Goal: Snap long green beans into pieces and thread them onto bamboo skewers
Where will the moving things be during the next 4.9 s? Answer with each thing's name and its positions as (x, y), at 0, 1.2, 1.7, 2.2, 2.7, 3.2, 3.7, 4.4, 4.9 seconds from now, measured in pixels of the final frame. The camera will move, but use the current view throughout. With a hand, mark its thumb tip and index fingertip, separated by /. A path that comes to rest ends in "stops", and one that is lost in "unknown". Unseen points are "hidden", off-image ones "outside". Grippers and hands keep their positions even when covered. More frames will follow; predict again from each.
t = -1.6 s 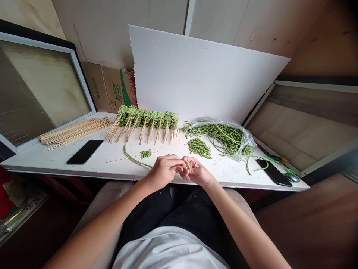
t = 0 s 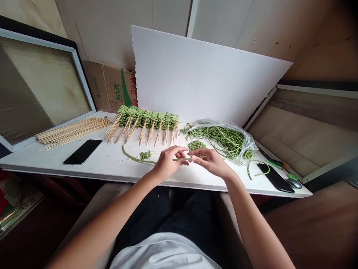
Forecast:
long green bean: (150, 162) (151, 159) (151, 157) (152, 160) (151, 159) (149, 159) (134, 157) (150, 159) (149, 157)
left hand: (189, 161)/(190, 151) (181, 161)/(186, 164) (180, 166)/(185, 172) (176, 165)/(185, 170) (184, 160)/(187, 164) (183, 162)/(185, 164) (172, 158)/(178, 161) (179, 162)/(184, 150) (179, 162)/(183, 160)
right hand: (192, 158)/(189, 157) (188, 162)/(183, 164) (185, 167)/(186, 169) (187, 163)/(188, 165) (190, 158)/(190, 160) (185, 161)/(185, 162) (209, 147)/(208, 148) (182, 162)/(181, 156) (183, 161)/(181, 160)

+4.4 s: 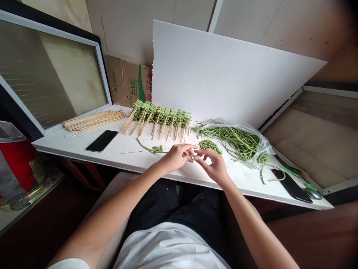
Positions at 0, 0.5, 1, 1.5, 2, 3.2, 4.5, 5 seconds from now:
long green bean: (164, 152) (164, 151) (166, 152) (165, 149) (165, 149) (157, 150) (166, 150) (167, 152)
left hand: (192, 158)/(198, 147) (193, 158)/(196, 157) (186, 159)/(192, 167) (193, 157)/(195, 158) (191, 157)/(194, 163) (191, 156)/(193, 156) (191, 158)/(193, 163) (189, 163)/(193, 169)
right hand: (196, 158)/(195, 153) (197, 158)/(196, 156) (197, 160)/(194, 164) (196, 160)/(195, 158) (201, 159)/(195, 161) (200, 155)/(200, 159) (196, 158)/(194, 161) (194, 163)/(194, 167)

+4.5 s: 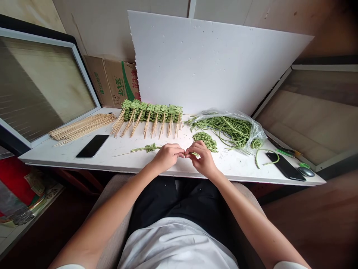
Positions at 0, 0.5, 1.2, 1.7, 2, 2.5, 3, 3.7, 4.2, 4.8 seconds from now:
long green bean: (157, 148) (158, 150) (153, 150) (156, 151) (155, 151) (170, 151) (167, 153) (164, 155) (170, 151) (162, 152)
left hand: (183, 152)/(185, 157) (181, 158)/(186, 163) (184, 153)/(186, 153) (183, 152)/(185, 142) (183, 153)/(185, 143) (180, 152)/(182, 151) (180, 151)/(184, 153) (177, 153)/(185, 158) (185, 150)/(186, 150) (182, 150)/(186, 155)
right hand: (187, 152)/(185, 155) (185, 157)/(186, 161) (196, 145)/(198, 146) (189, 151)/(187, 146) (184, 154)/(183, 152) (186, 154)/(186, 147) (186, 153)/(184, 150) (185, 153)/(186, 155) (188, 151)/(187, 149) (189, 152)/(187, 155)

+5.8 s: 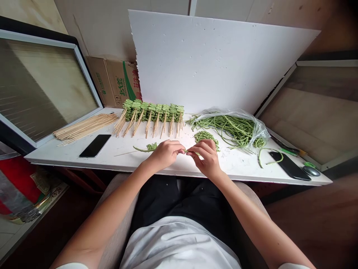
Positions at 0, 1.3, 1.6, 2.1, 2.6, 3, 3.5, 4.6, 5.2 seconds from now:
long green bean: (157, 150) (156, 146) (159, 140) (165, 145) (167, 146) (158, 140) (170, 148) (166, 141) (173, 149)
left hand: (179, 149)/(185, 154) (183, 149)/(186, 150) (181, 149)/(184, 152) (181, 149)/(183, 151) (182, 147)/(184, 151) (176, 147)/(182, 154) (178, 148)/(181, 154) (177, 140)/(180, 141) (185, 154)/(185, 149)
right hand: (188, 152)/(187, 151) (186, 150)/(186, 149) (184, 154)/(184, 153) (185, 152)/(183, 154) (186, 152)/(184, 157) (186, 151)/(185, 155) (183, 153)/(183, 155) (190, 149)/(191, 143) (187, 151)/(188, 150)

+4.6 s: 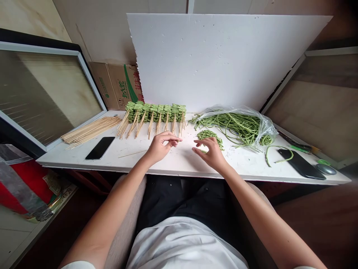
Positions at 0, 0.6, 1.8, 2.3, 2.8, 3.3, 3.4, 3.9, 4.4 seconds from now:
long green bean: (167, 142) (175, 149) (171, 149) (167, 146) (151, 144) (178, 148) (179, 150) (180, 151) (175, 151)
left hand: (178, 141)/(182, 141) (188, 155)/(187, 150) (183, 151)/(189, 154) (186, 154)/(189, 159) (172, 143)/(178, 142) (182, 150)/(187, 143) (184, 151)/(190, 146) (184, 150)/(187, 150) (183, 151)/(186, 157)
right hand: (192, 149)/(193, 143) (189, 151)/(190, 150) (189, 153)/(188, 154) (188, 155)/(189, 157) (196, 152)/(198, 150) (191, 154)/(190, 145) (188, 154)/(187, 146) (188, 153)/(187, 150) (190, 152)/(188, 155)

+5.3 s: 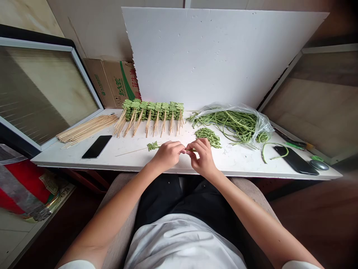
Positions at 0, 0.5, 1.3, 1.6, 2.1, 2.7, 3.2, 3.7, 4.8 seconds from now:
long green bean: (172, 149) (172, 150) (166, 147) (167, 142) (179, 148) (180, 148) (179, 151) stops
left hand: (178, 149)/(183, 154) (178, 152)/(181, 159) (178, 144)/(175, 153) (173, 141)/(180, 140) (183, 149)/(187, 141) (185, 148)/(187, 147) (184, 148)/(184, 153) (180, 151)/(185, 155) (185, 153)/(182, 156)
right hand: (189, 150)/(186, 151) (185, 152)/(185, 154) (196, 144)/(198, 146) (194, 148)/(196, 148) (186, 148)/(185, 147) (187, 148)/(188, 148) (187, 149)/(186, 152) (188, 151)/(185, 155) (190, 148)/(190, 151)

